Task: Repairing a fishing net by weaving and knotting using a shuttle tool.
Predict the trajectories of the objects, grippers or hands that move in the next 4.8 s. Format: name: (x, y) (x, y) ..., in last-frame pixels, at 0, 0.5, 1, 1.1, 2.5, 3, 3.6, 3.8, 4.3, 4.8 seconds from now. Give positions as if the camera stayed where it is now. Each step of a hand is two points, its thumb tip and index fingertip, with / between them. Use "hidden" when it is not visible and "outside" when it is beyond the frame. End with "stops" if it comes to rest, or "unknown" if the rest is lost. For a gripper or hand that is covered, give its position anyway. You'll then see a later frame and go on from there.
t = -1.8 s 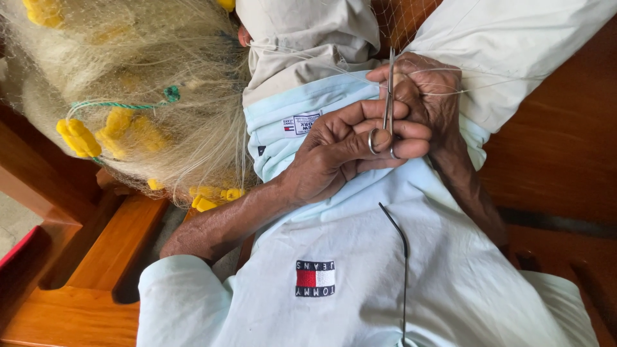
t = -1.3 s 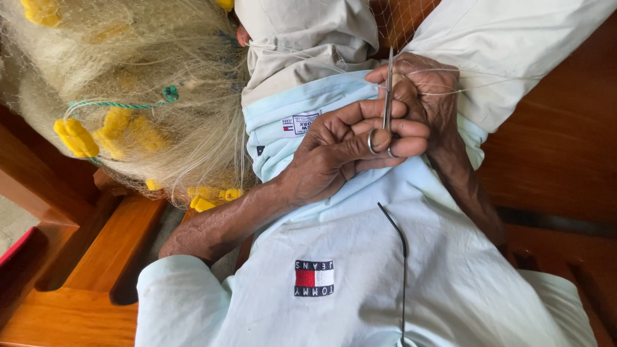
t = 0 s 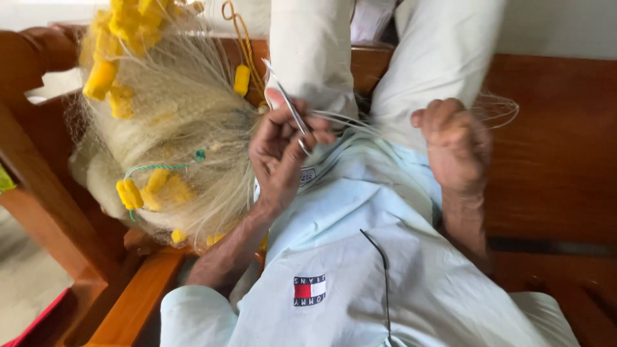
small steel scissors: (293, 112) (269, 5) outside outside (245, 55) (228, 54) (229, 40) (228, 38) (245, 23) (256, 46)
clear nylon fishing net: (366, 96) (373, 48) outside outside (395, 5) (377, 3) (373, 28) (364, 32) (361, 33) (366, 55)
white line with reddish sinker: hidden (394, 103) (403, 123) (410, 83) (327, 148) (291, 99) (296, 98) (297, 108) stops
left hand: (307, 138)/(302, 106) (258, 40)/(285, 9) outside outside (249, 71)/(250, 57) (238, 80)/(235, 51) (246, 64)/(231, 35) (244, 64)/(227, 33) (257, 55)/(242, 17) (268, 64)/(253, 33)
right hand: (456, 136)/(445, 147) (569, 114)/(531, 159) outside/(615, 156) outside (539, 25)/outside (507, 60)/(516, 55) (495, 67)/(478, 66) (483, 72)/(470, 76) (486, 91)/(497, 70) (363, 106)/(356, 93)

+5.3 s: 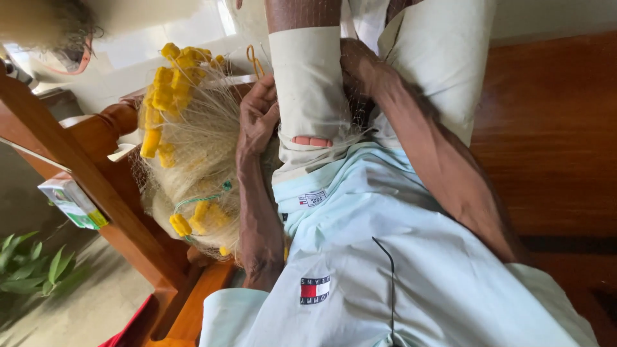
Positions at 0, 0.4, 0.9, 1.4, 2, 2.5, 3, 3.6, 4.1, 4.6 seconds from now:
small steel scissors: (262, 94) (262, 99) (262, 106) (226, 124) (305, 143) (319, 145) (321, 136) stops
clear nylon fishing net: (362, 101) (352, 102) (349, 101) (332, 77) (349, 93) (341, 104) (342, 100) (346, 108) stops
left hand: (284, 100)/(280, 69) (275, 110)/(274, 89) (268, 125)/(268, 104) (242, 126)/(217, 116) (322, 155)/(305, 135) (339, 154)/(324, 143) (341, 150)/(328, 139) (345, 146)/(330, 136) (343, 151)/(330, 139) (339, 152)/(328, 140)
right hand: (332, 31)/(328, 25) (305, 28)/(310, 37) (309, 29)/(309, 38) (336, 83)/(334, 79) (366, 146)/(366, 121) (357, 152)/(354, 133) (350, 131)/(350, 134) (375, 124)/(371, 127) (374, 129)/(373, 132) (366, 125)/(356, 126)

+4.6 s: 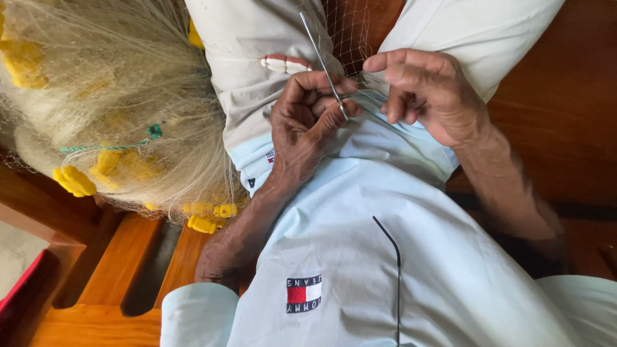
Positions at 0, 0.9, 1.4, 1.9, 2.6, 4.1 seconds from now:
small steel scissors: (328, 73) (325, 85) (303, 93) (343, 130) (367, 117) (371, 104)
left hand: (346, 109)/(332, 87) (343, 117)/(331, 94) (318, 124)/(306, 108) (342, 163)/(350, 137) (366, 149)/(373, 126) (368, 136)/(377, 121)
right hand: (390, 74)/(367, 68) (407, 49)/(394, 64) (400, 52)/(396, 69) (413, 45)/(407, 63) (423, 42)/(412, 58) (400, 56)/(390, 65)

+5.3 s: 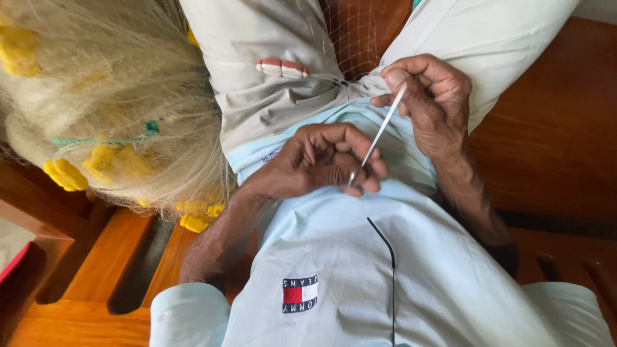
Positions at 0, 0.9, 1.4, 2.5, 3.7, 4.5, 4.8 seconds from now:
small steel scissors: (376, 140) (302, 69) (308, 77) (371, 94) (370, 78) (261, 85) (263, 89)
clear nylon fishing net: (359, 40) (344, 22) (353, 9) (351, 12) (357, 5) (367, 3) (364, 8)
white line with reddish sinker: (282, 67) (278, 59) (283, 62) (282, 61) (280, 57) (283, 50) (283, 58)
left hand: (361, 169)/(374, 157) (322, 110)/(310, 90) (325, 116)/(320, 88) (374, 133)/(374, 109) (360, 112)/(376, 95) (279, 128)/(276, 98) (281, 132)/(277, 97)
right hand: (391, 72)/(382, 77) (378, 33)/(370, 34) (386, 34)/(371, 42) (393, 30)/(380, 44) (392, 27)/(382, 47) (390, 92)/(400, 17) (380, 65)/(373, 61)

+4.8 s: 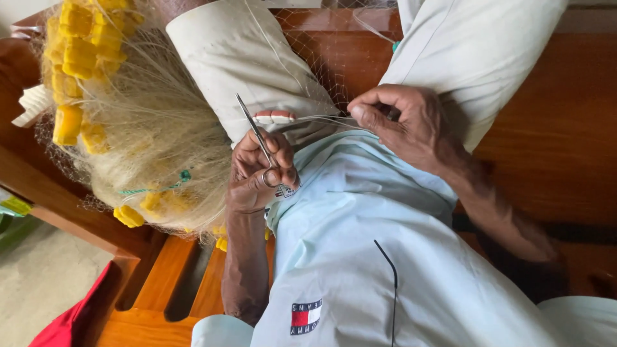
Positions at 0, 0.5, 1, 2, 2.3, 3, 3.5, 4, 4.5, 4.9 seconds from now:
small steel scissors: (261, 143) (332, 181) (321, 165) (325, 167) (330, 168) (329, 169) (336, 173) (334, 171) (359, 174) (360, 171)
clear nylon fishing net: (337, 67) (337, 80) (331, 77) (336, 83) (334, 85) (336, 86) (340, 87) (335, 86) stops
left hand: (279, 175)/(274, 147) (328, 218)/(343, 174) (324, 195)/(335, 156) (324, 201)/(336, 160) (330, 204)/(341, 163) (329, 205)/(340, 163) (335, 206)/(348, 166) (332, 207)/(346, 167) (358, 211)/(368, 170) (355, 208)/(369, 168)
right hand: (356, 112)/(353, 107) (374, 124)/(365, 129) (344, 125)/(355, 82) (376, 111)/(373, 124) (372, 117)/(371, 129) (385, 113)/(382, 125) (377, 120)/(368, 110) (370, 123)/(368, 131) (373, 121)/(373, 129) (374, 119)/(374, 128)

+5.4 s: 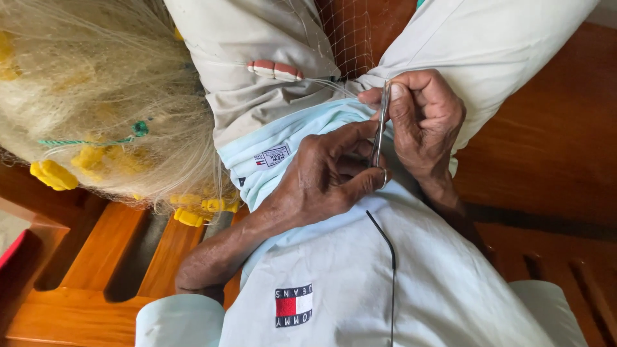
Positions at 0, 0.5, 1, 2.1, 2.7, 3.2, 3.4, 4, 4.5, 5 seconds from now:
small steel scissors: (380, 130) (377, 129) (311, 75) (334, 108) (377, 157) (372, 151) (371, 148) (381, 149) (386, 147) (387, 143)
clear nylon fishing net: (349, 39) (348, 38) (354, 38) (354, 41) (365, 44) (350, 50) (350, 53) (359, 53) (370, 57) (371, 59)
left hand: (388, 173)/(397, 128) (377, 168)/(389, 113) (321, 115)/(317, 67) (334, 150)/(342, 106) (367, 178)/(391, 147) (356, 178)/(386, 145) (358, 175)/(389, 144) (366, 178)/(395, 144) (377, 178)/(398, 141) (379, 176)/(398, 138)
right hand: (397, 83)/(389, 92) (395, 84)/(388, 92) (394, 106)/(398, 68) (419, 60)/(414, 88) (431, 71)/(420, 88) (427, 65)/(421, 80) (425, 71)/(420, 85) (435, 72)/(423, 85) stops

